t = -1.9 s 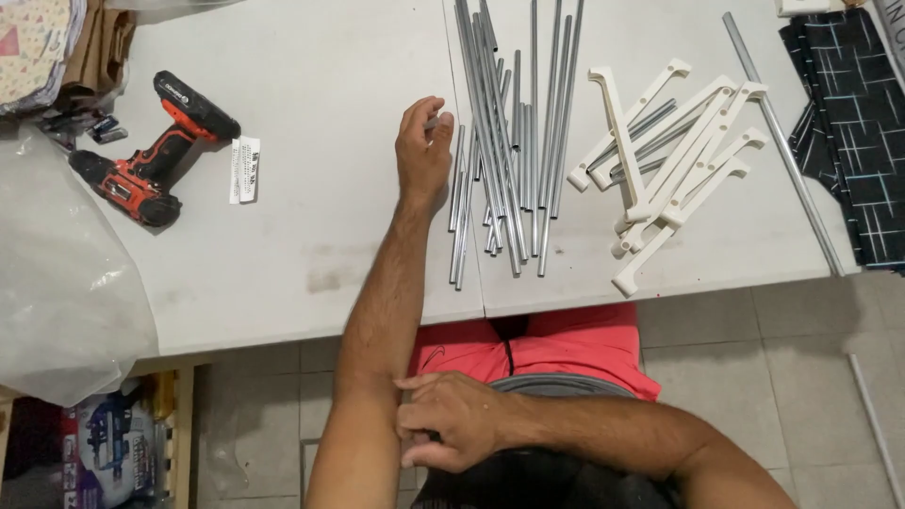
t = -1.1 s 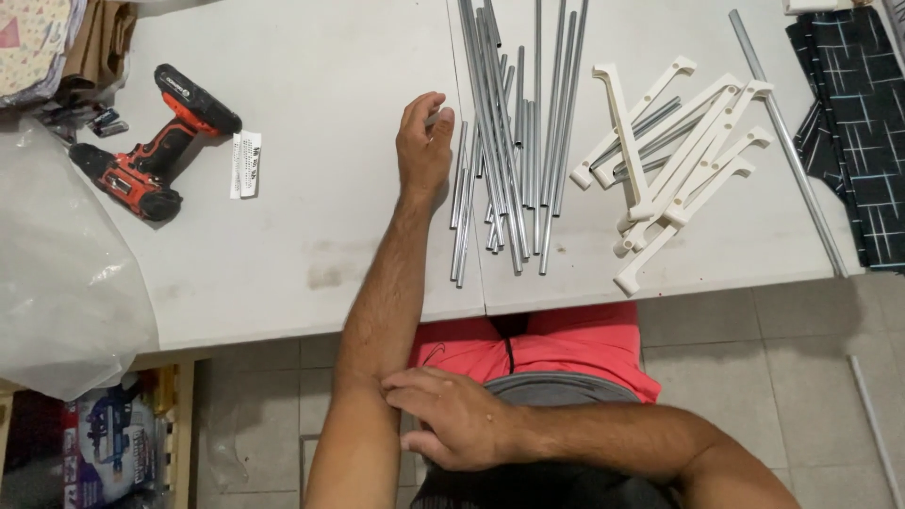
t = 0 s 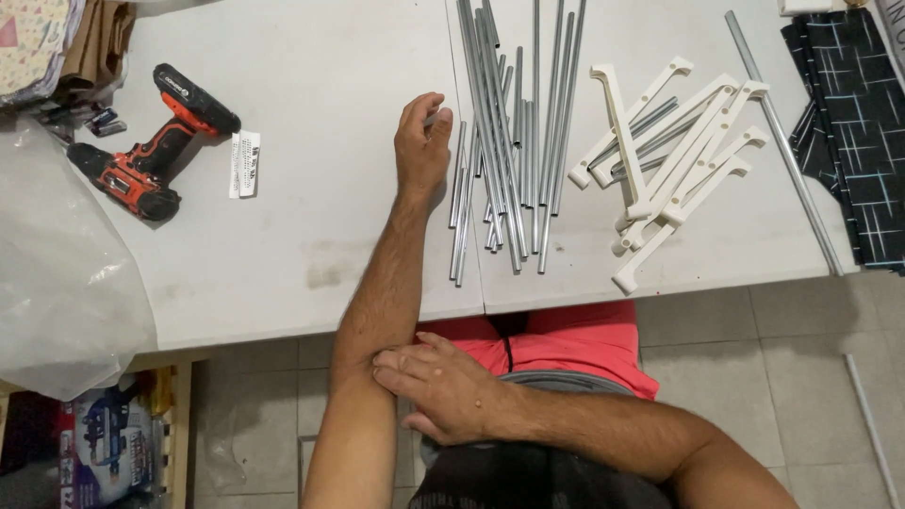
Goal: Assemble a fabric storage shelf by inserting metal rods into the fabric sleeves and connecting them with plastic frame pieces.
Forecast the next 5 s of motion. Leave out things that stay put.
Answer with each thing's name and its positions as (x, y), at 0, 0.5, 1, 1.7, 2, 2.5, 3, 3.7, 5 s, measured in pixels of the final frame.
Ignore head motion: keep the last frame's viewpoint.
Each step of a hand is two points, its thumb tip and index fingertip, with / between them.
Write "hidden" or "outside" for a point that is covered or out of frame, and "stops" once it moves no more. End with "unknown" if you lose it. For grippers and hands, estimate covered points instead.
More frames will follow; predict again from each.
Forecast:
right hand: (408, 424)/(377, 371) (421, 405)/(383, 357) (413, 431)/(389, 398) (410, 460)/(385, 452) (421, 417)/(374, 394) (417, 363)/(386, 354) (422, 428)/(382, 400) (410, 469)/(380, 444) (418, 433)/(395, 408)

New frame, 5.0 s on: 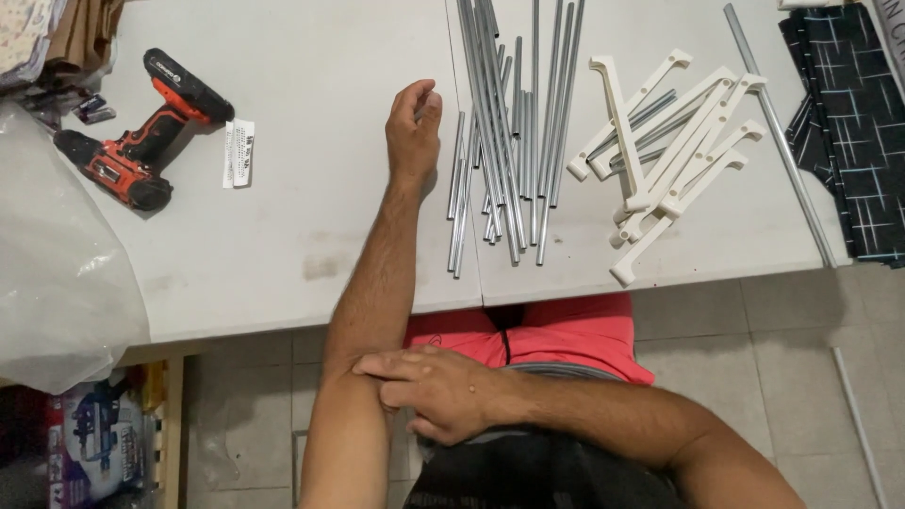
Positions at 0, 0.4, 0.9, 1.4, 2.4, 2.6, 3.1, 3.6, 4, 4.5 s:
bunch of metal rods: (512, 131) (512, 131) (512, 131) (512, 131) (512, 131) (512, 131) (500, 126) (496, 127) (487, 114) (484, 104)
pile of white plastic frame pieces: (683, 158) (683, 158) (683, 158) (683, 158) (683, 158) (683, 158) (674, 151) (679, 147) (690, 138) (690, 138)
left hand: (434, 94)/(432, 83) (435, 96)/(433, 85) (434, 97)/(434, 85) (432, 97)/(432, 86) (447, 108)/(444, 90) (469, 118)/(454, 94) (491, 152)/(470, 108) (490, 152)/(470, 108) (481, 147)/(472, 108) (474, 111)/(475, 75)
right hand: (417, 429)/(393, 403) (409, 403)/(393, 385) (408, 387)/(387, 369) (418, 384)/(400, 361) (512, 250)/(514, 219) (510, 201)/(536, 146) (512, 171)/(545, 137) (500, 135)/(547, 99) (487, 129)/(503, 96) (480, 91)/(488, 55)

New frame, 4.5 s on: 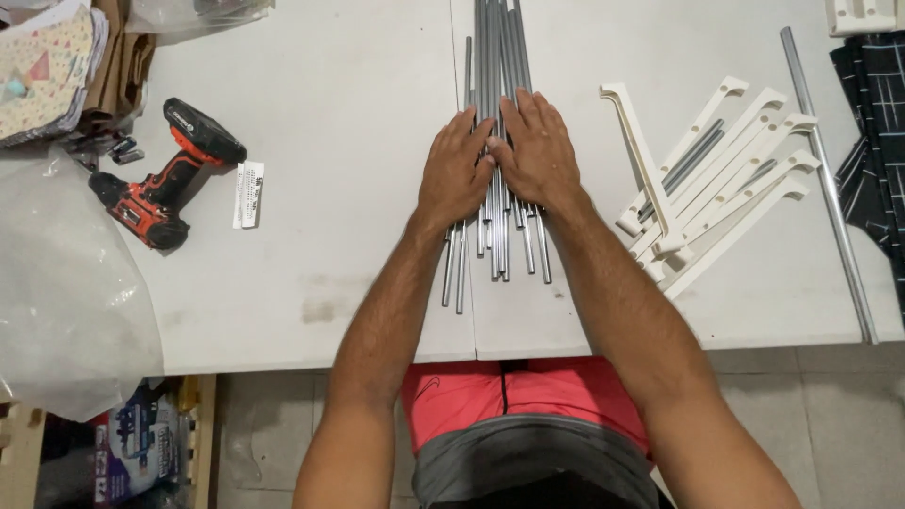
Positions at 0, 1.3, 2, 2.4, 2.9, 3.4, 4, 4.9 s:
bunch of metal rods: (498, 148) (501, 135) (506, 138) (506, 137) (501, 137) (490, 135) (488, 132) (485, 130)
left hand: (488, 156)/(490, 119) (515, 198)/(510, 142) (530, 209)/(506, 141) (533, 209)/(508, 140) (531, 321)/(507, 245) (495, 274)/(489, 205) (502, 308)/(513, 228) (498, 265)/(480, 220)
right hand: (493, 137)/(504, 98) (503, 164)/(495, 121) (484, 158)/(506, 116) (483, 156)/(507, 114) (488, 154)/(506, 119) (494, 154)/(507, 123) (488, 158)/(503, 128) (491, 168)/(494, 138)

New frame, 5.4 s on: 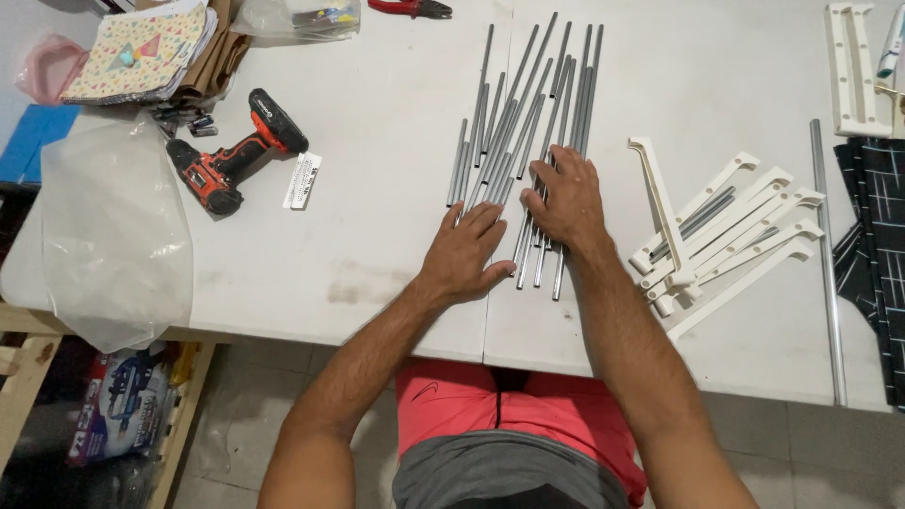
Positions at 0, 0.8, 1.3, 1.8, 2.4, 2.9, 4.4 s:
bunch of metal rods: (523, 156) (522, 153) (528, 147) (546, 135) (556, 137) (562, 138) (543, 131)
left hand: (519, 265)/(505, 227) (536, 213)/(520, 178) (541, 202)/(528, 172) (546, 207)/(530, 175) (546, 106)/(561, 88) (554, 125)/(560, 127) (585, 242)/(588, 202)
right hand: (527, 191)/(535, 166) (529, 193)/(534, 168) (539, 193)/(536, 167) (536, 189)/(540, 161) (538, 190)/(542, 156) (539, 189)/(547, 171) (588, 148)/(570, 138)

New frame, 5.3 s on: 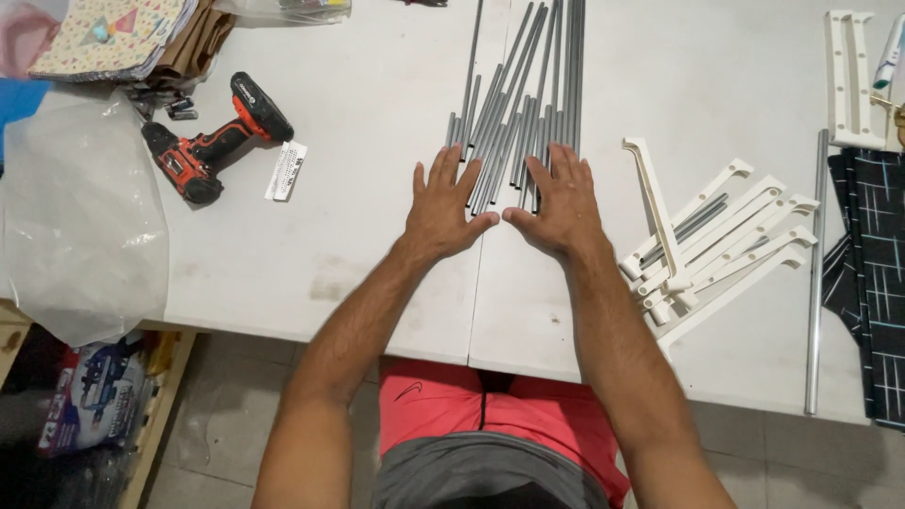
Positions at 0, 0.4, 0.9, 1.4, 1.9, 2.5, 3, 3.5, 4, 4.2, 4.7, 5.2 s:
bunch of metal rods: (520, 113) (505, 117) (494, 118) (522, 51) stops
left hand: (503, 216)/(478, 163) (508, 199)/(493, 153) (496, 196)/(480, 153) (502, 240)/(491, 191) (500, 267)/(500, 225) stops
right hand: (500, 213)/(529, 162) (493, 197)/(522, 157) (498, 197)/(526, 154) (499, 215)/(513, 170) (506, 258)/(511, 212) (507, 265)/(508, 236) (506, 264)/(509, 245) stops

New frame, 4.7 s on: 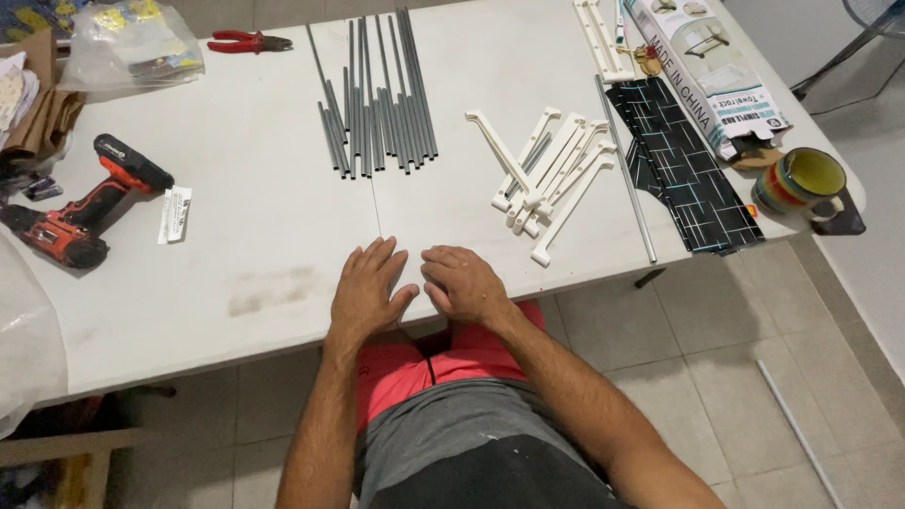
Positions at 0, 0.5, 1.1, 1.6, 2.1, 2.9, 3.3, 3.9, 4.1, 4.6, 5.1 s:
white plastic frame piece: (501, 150) (501, 150) (501, 150) (501, 150) (501, 150) (501, 150) (502, 151) (518, 134) (521, 160) (506, 259) (457, 222)
left hand: (418, 287)/(405, 254) (417, 288)/(406, 256) (415, 292)/(405, 256) (414, 291)/(403, 258) (414, 291)/(403, 258) (416, 292)/(404, 260) (420, 293)/(409, 264) (429, 286)/(418, 258) (428, 287)/(416, 261) (424, 265)/(421, 247) (395, 263)/(389, 253)
right hand: (424, 287)/(421, 269) (424, 289)/(421, 271) (425, 290)/(423, 272) (424, 290)/(421, 272) (425, 291)/(420, 272) (433, 299)/(425, 288) (518, 195)/(520, 185) (536, 185)/(528, 185) (529, 220)/(517, 206) (480, 261)/(483, 250) (503, 259)/(497, 254)

